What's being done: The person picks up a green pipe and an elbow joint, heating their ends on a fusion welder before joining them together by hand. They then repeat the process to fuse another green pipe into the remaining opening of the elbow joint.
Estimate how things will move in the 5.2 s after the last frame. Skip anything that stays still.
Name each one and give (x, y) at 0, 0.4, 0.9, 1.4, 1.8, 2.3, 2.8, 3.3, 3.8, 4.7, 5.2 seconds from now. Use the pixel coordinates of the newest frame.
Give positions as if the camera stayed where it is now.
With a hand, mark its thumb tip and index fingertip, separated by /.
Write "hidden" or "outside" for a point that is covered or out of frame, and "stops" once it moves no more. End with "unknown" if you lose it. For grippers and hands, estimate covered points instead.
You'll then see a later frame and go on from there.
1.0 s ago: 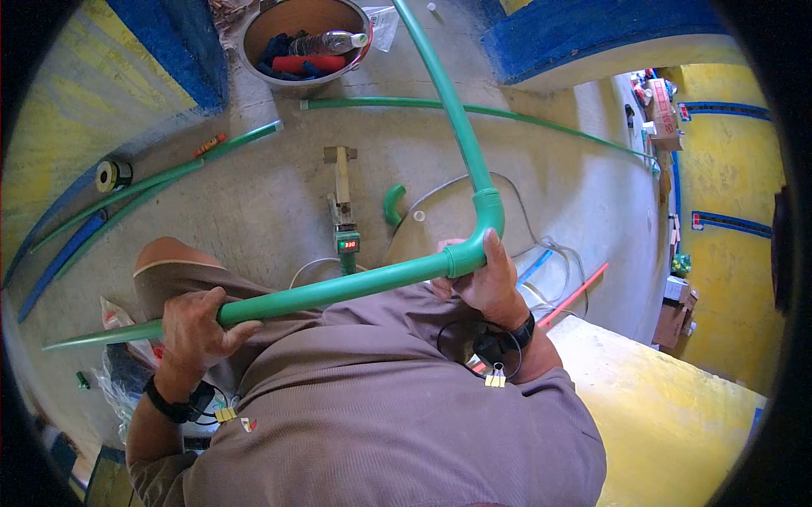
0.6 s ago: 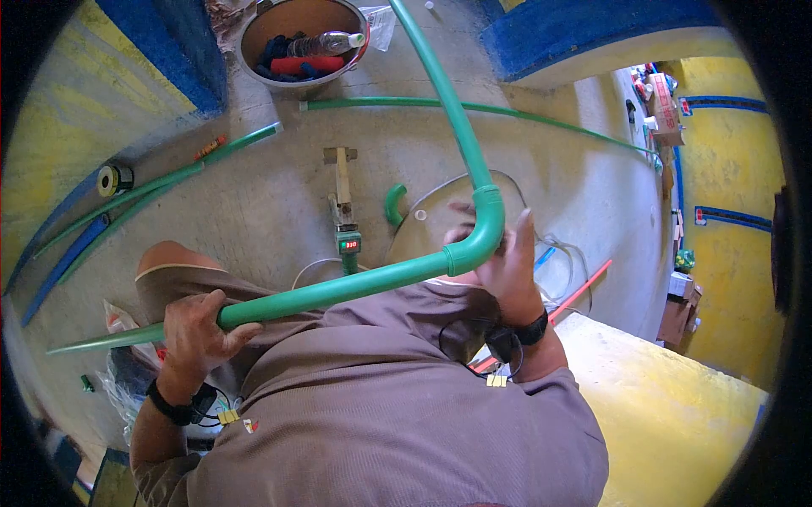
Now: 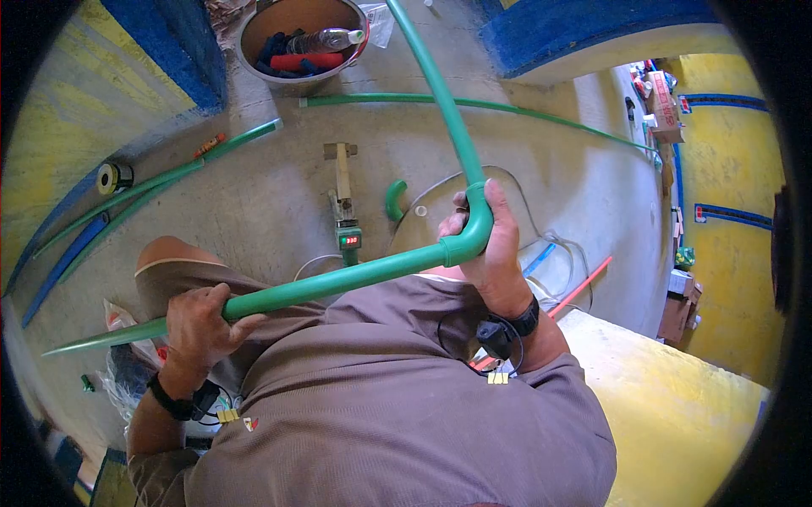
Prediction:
right hand: (500, 179)/(463, 199) (500, 184)/(453, 210) (494, 186)/(440, 224) (493, 189)/(440, 232) (490, 188)/(435, 233) (497, 185)/(442, 231) (490, 187)/(445, 234) (487, 189)/(447, 241) stops

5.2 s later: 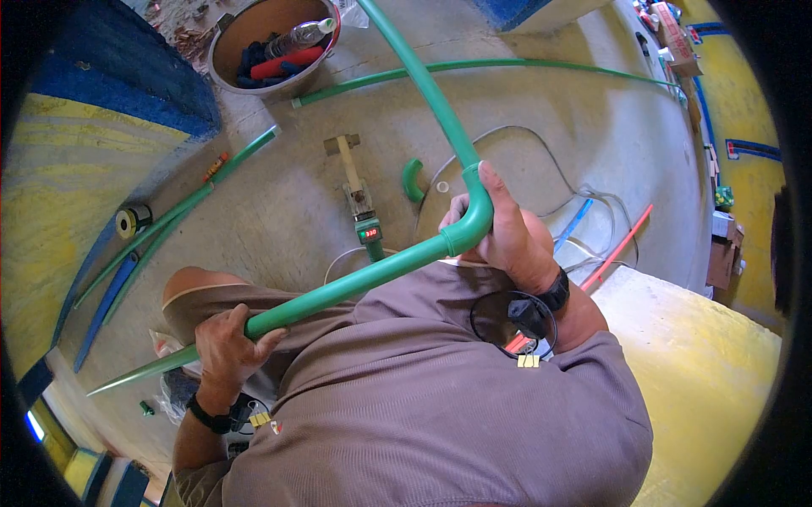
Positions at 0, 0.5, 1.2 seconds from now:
right hand: (492, 160)/(458, 223) (496, 161)/(454, 205) (474, 134)/(454, 134)

